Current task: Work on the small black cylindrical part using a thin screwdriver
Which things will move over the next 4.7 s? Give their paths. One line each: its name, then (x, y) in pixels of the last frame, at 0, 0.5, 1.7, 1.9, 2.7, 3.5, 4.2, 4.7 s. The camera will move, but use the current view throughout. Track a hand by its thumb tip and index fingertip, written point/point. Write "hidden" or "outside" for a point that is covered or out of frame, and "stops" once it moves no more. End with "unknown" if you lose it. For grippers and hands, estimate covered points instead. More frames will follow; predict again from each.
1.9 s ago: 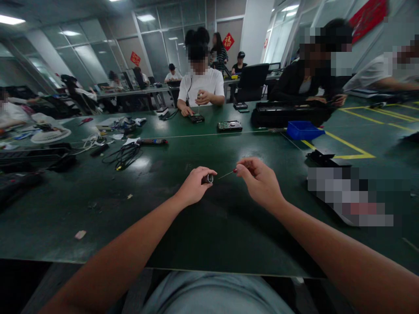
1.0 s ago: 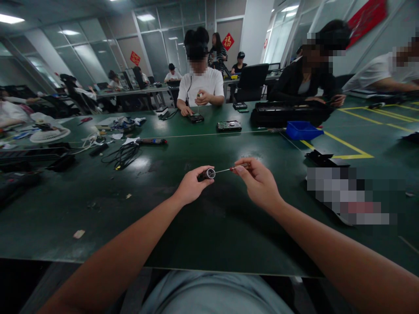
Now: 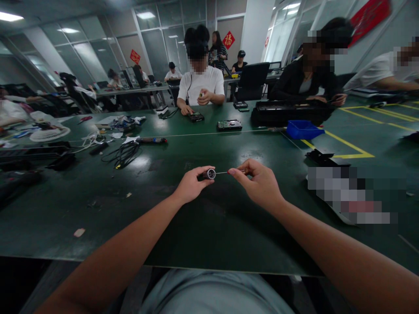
thin red-handled screwdriver: (229, 172) (229, 172) (234, 168) (236, 167) (233, 169) (232, 173) (232, 170) (235, 169)
left hand: (212, 181)/(215, 168) (212, 182)/(215, 169) (214, 182)/(218, 169) (215, 182)/(219, 170) (215, 183)/(218, 171) (214, 183)/(217, 171) (214, 183)/(217, 171) (217, 186)/(221, 174)
right hand: (230, 170)/(238, 175) (230, 172)/(233, 171) (241, 160)/(236, 163) (243, 156)/(240, 163) (238, 163)/(237, 168) (238, 167)/(231, 166) (238, 166)/(235, 163) (243, 158)/(237, 165)

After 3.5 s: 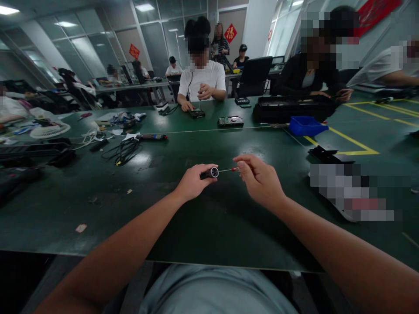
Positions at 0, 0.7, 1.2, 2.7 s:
small black cylindrical part with silver rim: (210, 174) (210, 174) (213, 177) (229, 186)
thin red-handled screwdriver: (233, 169) (233, 167) (236, 165) (244, 156)
left hand: (215, 180)/(218, 167) (215, 180)/(218, 167) (218, 183)/(222, 170) (234, 192)/(233, 184)
right hand: (239, 163)/(233, 162) (239, 162)/(237, 159) (244, 154)/(239, 161) (256, 150)/(251, 151)

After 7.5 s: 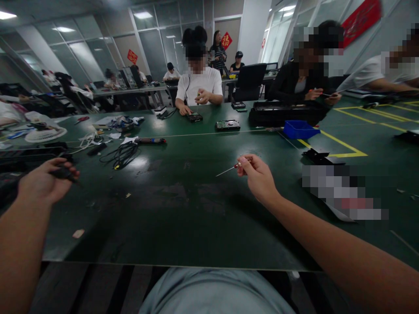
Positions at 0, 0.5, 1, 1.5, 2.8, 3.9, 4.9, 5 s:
small black cylindrical part with silver rim: (64, 174) (191, 173) (212, 175) stops
left hand: (76, 164)/(74, 163) (197, 179)/(200, 169) (217, 182)/(220, 169) (214, 183)/(215, 170) stops
right hand: (240, 158)/(238, 162) (239, 159)/(240, 169) (247, 157)/(241, 161) (240, 160)/(237, 161) (235, 170)/(230, 173) (236, 168)/(234, 162) (244, 155)/(240, 160) (243, 156)/(239, 161)

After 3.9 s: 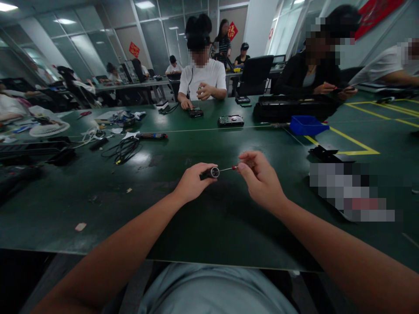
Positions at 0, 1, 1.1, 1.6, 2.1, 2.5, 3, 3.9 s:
small black cylindrical part with silver rim: (211, 173) (211, 172) (211, 172) (212, 177) (210, 172) (201, 171) (216, 187) (192, 173)
left hand: (215, 180)/(218, 167) (215, 179)/(218, 165) (215, 179)/(218, 166) (213, 181)/(219, 170) (213, 178)/(217, 163) (206, 162)/(207, 163) (223, 190)/(221, 182) (205, 169)/(206, 165)
right hand: (239, 164)/(237, 159) (247, 151)/(243, 156) (247, 152)/(242, 157) (240, 161)/(237, 164) stops

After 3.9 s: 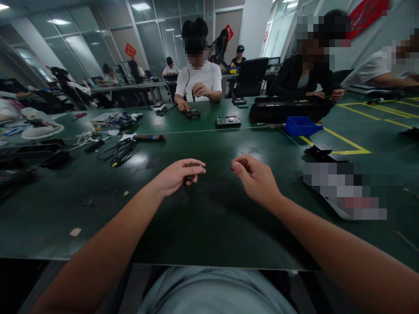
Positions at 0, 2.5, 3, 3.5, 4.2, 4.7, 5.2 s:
small black cylindrical part with silver rim: (190, 174) (29, 189) (127, 161) (199, 164) (210, 173) stops
left hand: (203, 170)/(204, 167) (22, 186)/(23, 180) (128, 158)/(130, 149) (205, 174)/(207, 155) (216, 181)/(218, 167) stops
right hand: (235, 163)/(232, 165) (231, 165)/(230, 166) (233, 163)/(231, 158) (235, 164)/(227, 155) (229, 169)/(230, 169) (245, 158)/(242, 158) (238, 162)/(236, 160)

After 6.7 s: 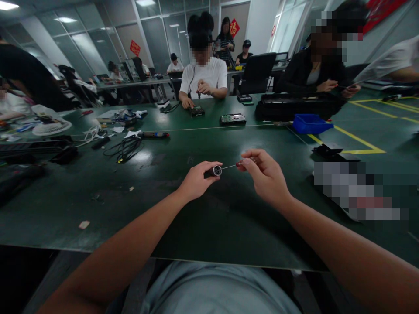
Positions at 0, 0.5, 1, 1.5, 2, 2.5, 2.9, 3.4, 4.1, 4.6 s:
right hand: (244, 160)/(241, 158) (249, 151)/(244, 158) (252, 149)/(247, 156) (245, 156)/(243, 161) (241, 165)/(236, 167) (241, 164)/(238, 164) (249, 150)/(244, 158) (253, 149)/(247, 155) (245, 163)/(241, 165) (246, 160)/(238, 166)

